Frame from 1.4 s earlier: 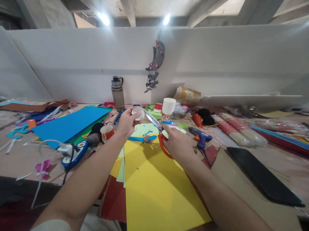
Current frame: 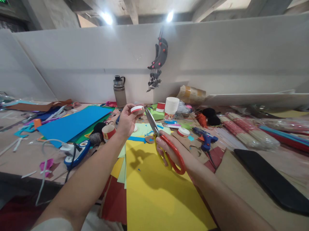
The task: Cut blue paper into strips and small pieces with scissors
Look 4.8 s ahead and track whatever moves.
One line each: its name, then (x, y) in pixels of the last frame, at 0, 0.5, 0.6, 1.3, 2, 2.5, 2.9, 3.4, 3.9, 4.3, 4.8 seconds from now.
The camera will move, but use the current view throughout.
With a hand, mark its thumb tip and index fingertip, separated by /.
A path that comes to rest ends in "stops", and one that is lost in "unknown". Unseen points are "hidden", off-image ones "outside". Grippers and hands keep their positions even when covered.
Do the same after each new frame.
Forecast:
right hand: (155, 139)/(156, 143) (154, 138)/(156, 146) (154, 136)/(157, 145) (154, 136)/(158, 146) (155, 136)/(157, 146) (158, 133)/(158, 140) (158, 135)/(159, 141) (156, 137)/(156, 145) stops

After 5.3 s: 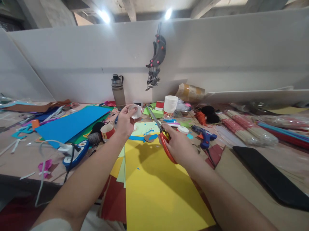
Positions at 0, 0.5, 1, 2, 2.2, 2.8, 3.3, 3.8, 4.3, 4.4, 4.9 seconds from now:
scissors with red and yellow handles: (161, 130) (161, 128) (162, 128) (161, 128) (162, 128) (162, 128) (165, 128) (157, 133) stops
red and white paper cup bottom: (137, 112) (138, 113) (139, 113) (138, 113) (139, 113) (139, 114) (140, 118) (137, 112) (139, 112) stops
left hand: (137, 107)/(135, 106) (140, 108)/(137, 106) (143, 109)/(140, 106) (142, 110)/(140, 107) (143, 110)/(140, 107) (141, 110)/(138, 107) (143, 114)/(139, 111) (140, 111)/(141, 109) (141, 111)/(142, 109) (142, 111)/(143, 110) (143, 112)/(145, 111)
right hand: (161, 136)/(160, 129) (163, 134)/(162, 126) (164, 133)/(163, 126) (165, 133)/(163, 125) (166, 135)/(163, 126) (163, 134)/(163, 126) (162, 131)/(162, 124) (153, 139)/(152, 138) (152, 140)/(156, 145) stops

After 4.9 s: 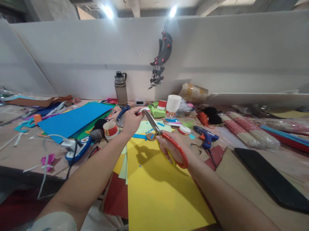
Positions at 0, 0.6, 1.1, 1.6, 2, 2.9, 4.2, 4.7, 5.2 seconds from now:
right hand: (155, 137)/(157, 141) (154, 137)/(158, 141) (156, 138)/(159, 140) (157, 136)/(157, 133) (156, 137)/(158, 141) stops

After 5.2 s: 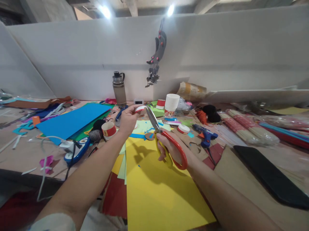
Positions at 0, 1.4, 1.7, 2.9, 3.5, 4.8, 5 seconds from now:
scissors with red and yellow handles: (158, 131) (157, 133) (164, 131) (164, 127) (163, 128) hidden (167, 134)
red and white paper cup bottom: (141, 110) (139, 112) (139, 113) (141, 113) (139, 113) (137, 113) (131, 111)
left hand: (144, 110)/(144, 106) (143, 108)/(143, 107) (143, 109)/(142, 109) (146, 111)/(146, 111) (144, 111)/(144, 110) (141, 111)/(140, 108) (137, 108)/(136, 106)
right hand: (155, 134)/(158, 141) (152, 140)/(155, 140) (163, 137)/(159, 131) (169, 132)/(165, 123) (165, 132)/(163, 124) unknown

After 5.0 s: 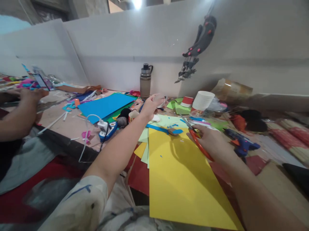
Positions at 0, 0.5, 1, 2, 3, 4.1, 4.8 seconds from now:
scissors with red and yellow handles: (193, 130) (166, 144) (161, 145) stops
red and white paper cup bottom: (159, 101) (161, 99) (165, 98) (165, 124) (169, 118) (174, 120) (170, 120)
brown cardboard disc: (172, 132) (172, 132) (172, 132) (175, 129) (177, 122) (178, 120) (171, 117)
blue paper circle: (178, 132) (178, 132) (178, 132) hidden (184, 124) (182, 127) (180, 129)
left hand: (166, 99)/(164, 97) (171, 101)/(167, 98) (169, 104)/(166, 100) (169, 121)/(168, 123) (171, 114)/(169, 117) (177, 120)/(178, 118) (171, 117)/(172, 113)
right hand: (189, 132)/(189, 128) (172, 149)/(165, 141) (179, 132)/(175, 132) (174, 133)/(171, 131) (177, 127)/(177, 119) (176, 126)/(173, 114) (182, 131)/(180, 128)

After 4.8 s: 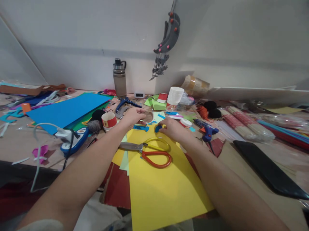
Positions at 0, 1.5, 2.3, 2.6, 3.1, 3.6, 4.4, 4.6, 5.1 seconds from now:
red and white paper cup bottom: (147, 120) (153, 131) stops
brown cardboard disc: (148, 117) (153, 128) stops
blue paper circle: (158, 127) (157, 120) (157, 119) (157, 119) (156, 121) (155, 122) (155, 121) (155, 121) (157, 114)
left hand: (149, 117)/(149, 112) (155, 124)/(157, 121) (155, 124)/(155, 121) (155, 124)/(156, 121) (152, 125)/(153, 123) (150, 126)/(153, 124) (150, 125)/(152, 124) (150, 124)/(151, 124) (155, 112)/(153, 115)
right hand: (160, 129)/(158, 126) (161, 118)/(157, 115) (160, 117)/(157, 115) (160, 117)/(157, 115) (158, 119)/(155, 117) (157, 120)/(154, 117) (156, 118)/(155, 116) (156, 118)/(156, 116) (159, 113)/(163, 112)

